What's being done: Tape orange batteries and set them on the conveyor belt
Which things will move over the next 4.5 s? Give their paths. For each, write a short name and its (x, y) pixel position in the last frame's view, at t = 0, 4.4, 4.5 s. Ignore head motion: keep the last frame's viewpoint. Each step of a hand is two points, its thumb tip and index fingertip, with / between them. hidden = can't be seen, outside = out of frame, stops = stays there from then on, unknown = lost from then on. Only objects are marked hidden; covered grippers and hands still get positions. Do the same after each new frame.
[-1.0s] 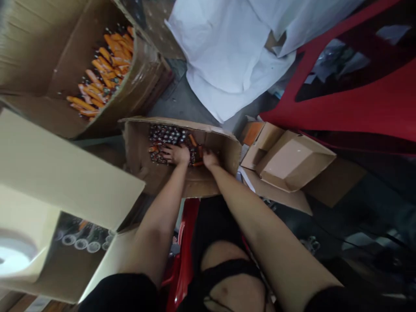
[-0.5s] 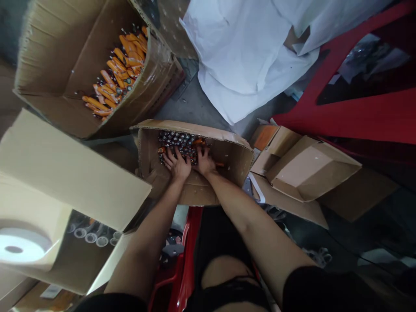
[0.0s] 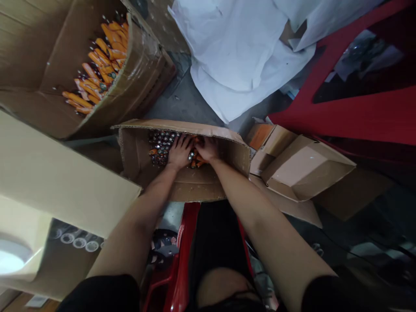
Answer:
left hand: (191, 156)/(194, 141) (203, 155)/(198, 147) (199, 163)/(196, 153)

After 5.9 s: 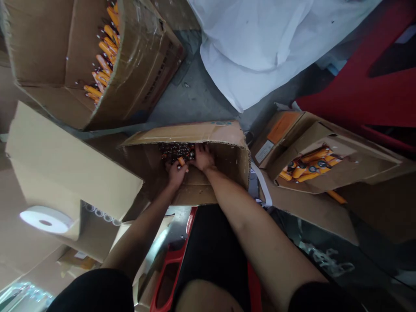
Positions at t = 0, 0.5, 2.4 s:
bunch of orange batteries: hidden (186, 158) (220, 188)
left hand: (186, 166)/(184, 164) (184, 161)/(181, 164) (226, 196)/(225, 172)
right hand: (190, 161)/(194, 145) (191, 154)/(192, 150) (216, 176)/(211, 180)

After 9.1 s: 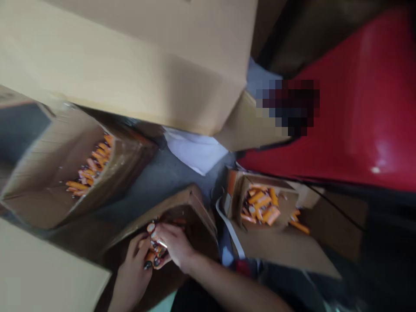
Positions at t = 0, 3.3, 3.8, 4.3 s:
bunch of orange batteries: hidden hidden (184, 231) (158, 257)

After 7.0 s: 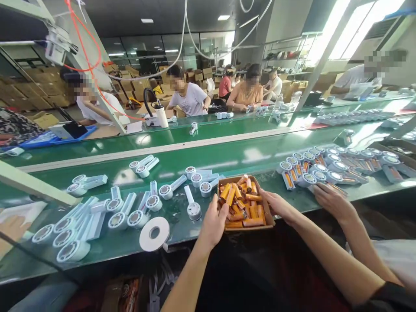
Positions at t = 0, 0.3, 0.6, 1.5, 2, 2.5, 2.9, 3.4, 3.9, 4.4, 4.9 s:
white tape roll: (155, 234) (159, 227) (164, 234) (202, 207) (164, 228) (162, 229) (162, 229) (180, 240) (188, 234) (162, 241) (156, 249)
orange battery: hidden hidden hidden (252, 169) (225, 190) (201, 228) (194, 245) (196, 210) (192, 207) (248, 159) (245, 156)
light blue fan housing: (147, 167) (147, 167) (147, 167) (147, 167) (147, 167) (147, 167) (147, 167) (147, 167) (147, 167) (147, 167) (179, 157)
left hand: (221, 200)/(216, 189) (171, 235)/(170, 226) (164, 247)/(166, 238) (201, 218)/(201, 213) (169, 240)/(168, 223) (201, 238)/(205, 240) (192, 266)/(200, 257) (165, 249)/(179, 240) (170, 240)/(189, 237) (168, 249)/(168, 235) (180, 165)/(178, 163)
right hand: (256, 189)/(254, 200) (266, 196)/(263, 193) (215, 243)/(215, 224) (260, 169)/(250, 173) (228, 197)/(222, 205) (208, 248)/(195, 264) (207, 280)/(205, 287) (201, 236)/(206, 233) (198, 226)/(202, 226) (263, 161)/(263, 157) (253, 167)/(260, 158)

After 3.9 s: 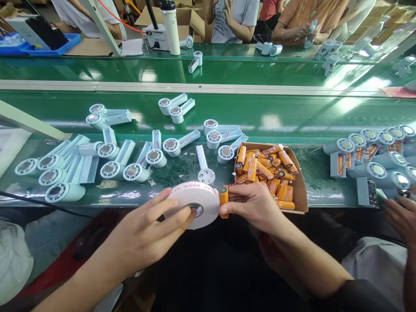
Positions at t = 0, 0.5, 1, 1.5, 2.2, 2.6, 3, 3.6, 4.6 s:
white tape roll: (194, 205) (163, 199) (156, 203) (156, 203) hidden hidden hidden hidden (183, 198)
orange battery: (224, 201) outside (357, 107) (269, 100) (246, 113) (252, 110) (257, 109) (272, 109) (272, 109)
orange battery: hidden hidden hidden hidden hidden hidden hidden (269, 151) (233, 181)
light blue fan housing: (181, 111) (181, 111) (194, 101) (241, 114) (239, 114) (245, 117) (249, 116) (262, 107) (262, 107)
left hand: (172, 217)/(200, 221) (169, 216)/(170, 202) (191, 117)/(189, 113) (228, 121)/(231, 123) (239, 111)/(241, 113) (243, 111)/(244, 112) (247, 110)/(249, 111) unknown
right hand: (216, 213)/(218, 209) (401, 134)/(389, 126) (321, 141)/(339, 128) (256, 106)/(258, 100) (238, 124)/(241, 121) (244, 119)/(244, 120) (251, 120)/(246, 118) (273, 154)/(267, 149) (233, 196)/(235, 175)

